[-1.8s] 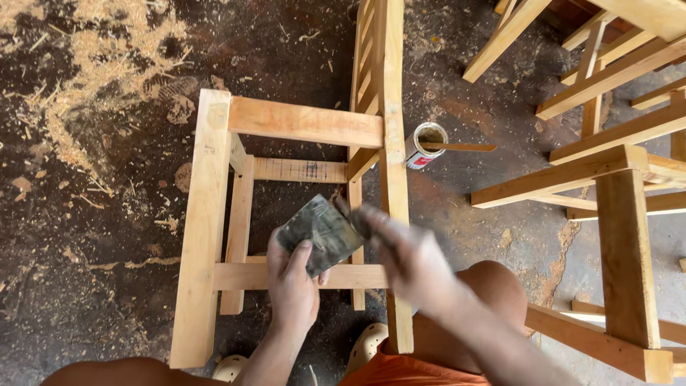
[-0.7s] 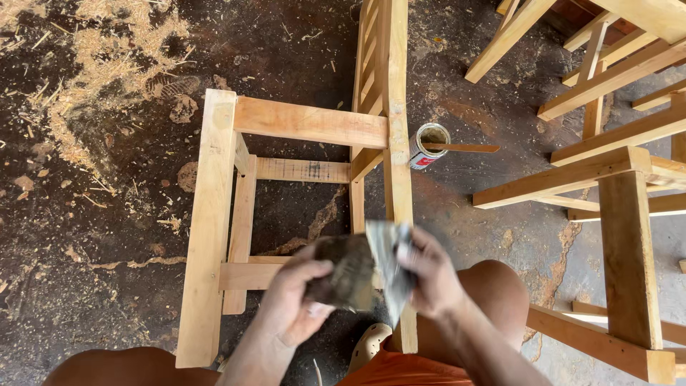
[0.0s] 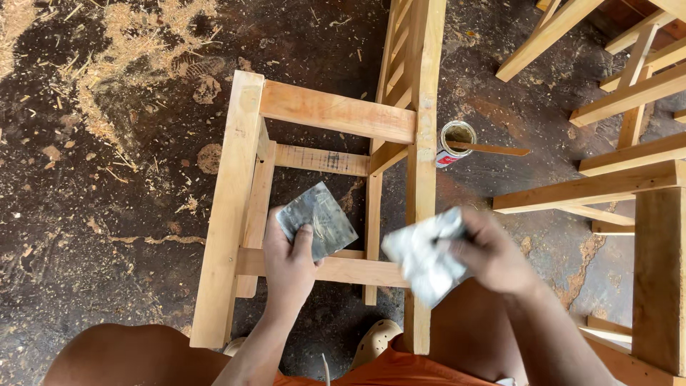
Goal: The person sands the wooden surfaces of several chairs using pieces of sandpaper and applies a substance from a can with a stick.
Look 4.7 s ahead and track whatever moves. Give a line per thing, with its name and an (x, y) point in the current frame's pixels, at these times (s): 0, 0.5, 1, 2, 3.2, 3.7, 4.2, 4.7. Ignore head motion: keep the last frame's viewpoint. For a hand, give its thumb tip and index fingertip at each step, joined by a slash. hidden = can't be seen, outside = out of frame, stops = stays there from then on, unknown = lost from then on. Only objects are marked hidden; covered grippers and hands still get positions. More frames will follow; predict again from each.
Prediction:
square metal scraper: (317, 222) (316, 225) (320, 222) (296, 229) (340, 271) (344, 263) (348, 267) (348, 257)
square metal scraper: (428, 255) (457, 105) (424, 96) (349, 233) (393, 280) (389, 293) (396, 281) (400, 270)
left hand: (309, 228)/(306, 217) (311, 238)/(303, 221) (315, 234)/(308, 218) (279, 235)/(275, 221) (326, 259)/(337, 244) (334, 254)/(348, 250) (337, 254)/(352, 244) (337, 252)/(349, 236)
right hand: (437, 251)/(432, 244) (469, 106)/(468, 95) (439, 97)/(431, 87) (367, 257)/(347, 230) (408, 276)/(401, 258) (404, 275)/(401, 269) (411, 268)/(408, 260) (412, 267)/(409, 256)

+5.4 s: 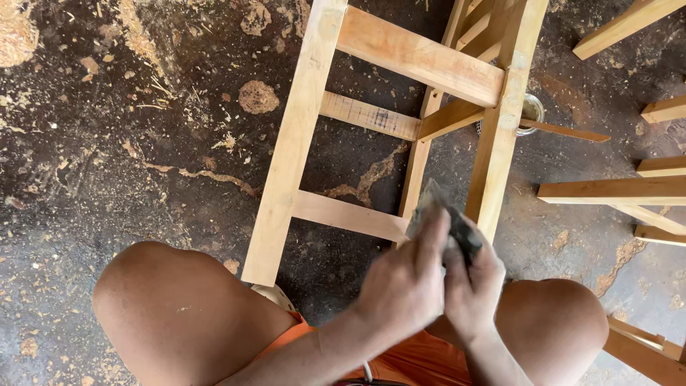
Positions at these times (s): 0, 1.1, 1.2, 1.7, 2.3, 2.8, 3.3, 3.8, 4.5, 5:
square metal scraper: (421, 214) (429, 212) (425, 201) (418, 189) (436, 226) (419, 160) (384, 194) (379, 196) (402, 218) (376, 178)
square metal scraper: (456, 227) (473, 208) (478, 207) (477, 208) (483, 196) (481, 207) (361, 296) (339, 276) (459, 138) (415, 239)
left hand: (434, 245)/(435, 206) (440, 229)/(456, 194) (444, 236)/(461, 203) (432, 219)/(445, 187) (449, 235)/(458, 207) (410, 184)/(413, 167) (383, 189)/(397, 206) (396, 199)/(413, 208) (398, 197)/(397, 190) (354, 165)/(355, 158)
right hand: (450, 241)/(454, 220) (474, 220)/(473, 202) (478, 217)/(475, 199) (481, 215)/(481, 197) (494, 205)/(494, 191) (506, 228)/(496, 214) (377, 324)/(375, 307) (360, 284)/(360, 265) (470, 189)/(464, 163) (437, 262)/(413, 233)

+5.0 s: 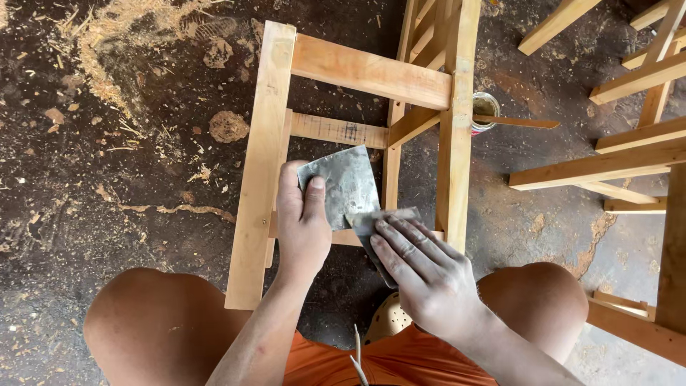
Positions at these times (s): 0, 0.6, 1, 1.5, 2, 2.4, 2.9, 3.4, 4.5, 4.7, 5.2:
square metal scraper: (341, 188) (386, 237) (353, 216) (362, 183) (294, 182) (232, 224) (213, 276) (403, 284) (370, 267) (360, 240) (328, 248)
square metal scraper: (384, 238) (426, 187) (441, 228) (399, 207) (539, 179) (469, 224) (377, 243) (444, 173) (352, 249) (341, 245) (317, 236)
wooden chair frame: (352, 132) (352, 132) (352, 132) (352, 132) (352, 132) (357, 133) (328, 129) (354, 137) (349, 128) (334, 113) (311, 112)
open can of wood filler: (483, 113) (483, 113) (483, 113) (483, 113) (483, 113) (483, 113) (483, 113) (483, 113) (483, 113) (485, 133) (481, 140)
flat wooden stick: (517, 121) (517, 121) (517, 121) (517, 121) (517, 121) (517, 121) (517, 121) (517, 121) (517, 121) (540, 125) (531, 138)
left hand: (319, 179)/(318, 173) (369, 219)/(373, 208) (342, 202)/(338, 191) (346, 198)/(346, 182) (285, 185)/(282, 186) (220, 222)/(229, 195) (182, 290)/(185, 281) (376, 279)/(387, 271) (365, 277)/(365, 275) (356, 268)/(352, 273) (326, 263)/(316, 273)
right hand: (408, 257)/(380, 233) (444, 175)/(435, 163) (447, 212)/(440, 204) (426, 211)/(436, 203) (563, 190)/(562, 183) (481, 232)/(473, 223) (402, 242)/(397, 235) (465, 170)/(461, 164) (463, 157)/(462, 153) (487, 132)/(494, 121) (479, 140)/(483, 128)

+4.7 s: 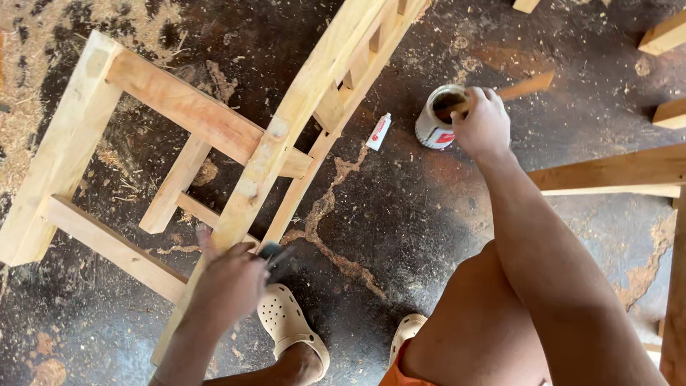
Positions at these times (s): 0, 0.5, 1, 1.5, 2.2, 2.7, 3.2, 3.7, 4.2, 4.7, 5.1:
square metal scraper: (274, 255) (239, 264) (364, 246) (489, 122) (410, 154) (428, 142) (433, 139) (431, 139) (437, 140) stops
square metal scraper: (237, 262) (224, 253) (354, 211) (482, 81) (385, 154) (403, 147) (407, 142) (405, 142) (409, 140) stops
wooden chair frame: (225, 139) (218, 141) (282, 112) stops
open can of wood filler: (442, 118) (450, 125) (450, 155) (440, 169) (438, 187) stops
flat wooden stick: (512, 92) (522, 110) (518, 137) (521, 162) (474, 193) (470, 190) (467, 187) (464, 183) (458, 184) (459, 175) (454, 186)
left hand: (264, 284)/(261, 289) (229, 279)/(222, 288) (351, 246)/(343, 254) (477, 116)/(481, 123) (401, 159)/(407, 161) (422, 150)/(425, 147) (425, 148)/(429, 148) (426, 146)/(428, 142) stops
right hand: (455, 115)/(464, 98) (461, 123)/(469, 107) (442, 172)/(460, 129) (463, 197)/(453, 161) (478, 186)/(483, 193) (472, 201)/(475, 197) (477, 187)/(481, 184) (493, 197)/(502, 201) (478, 203)/(489, 205) (475, 201)/(486, 202) (470, 189)/(479, 194)

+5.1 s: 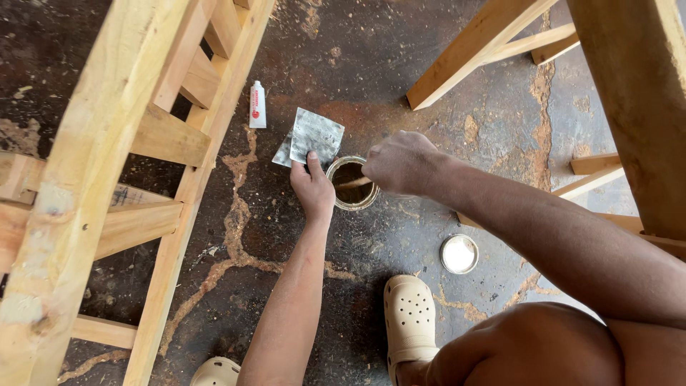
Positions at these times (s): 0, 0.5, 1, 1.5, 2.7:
square metal scraper: (316, 139) (295, 169) (334, 184) (308, 186) (330, 161)
square metal scraper: (285, 151) (271, 177) (302, 174) (290, 170) (301, 166)
flat wooden stick: (362, 180) (399, 180) (430, 166) (414, 150) (370, 211)
left hand: (311, 152)/(312, 145) (285, 180)/(292, 178) (315, 187)/(323, 190) (281, 183)/(290, 175) (323, 177)/(326, 168)
right hand: (377, 173)/(388, 174) (462, 146)/(472, 174) (525, 156)/(492, 148) (510, 147)/(477, 133) (402, 207)/(409, 202)

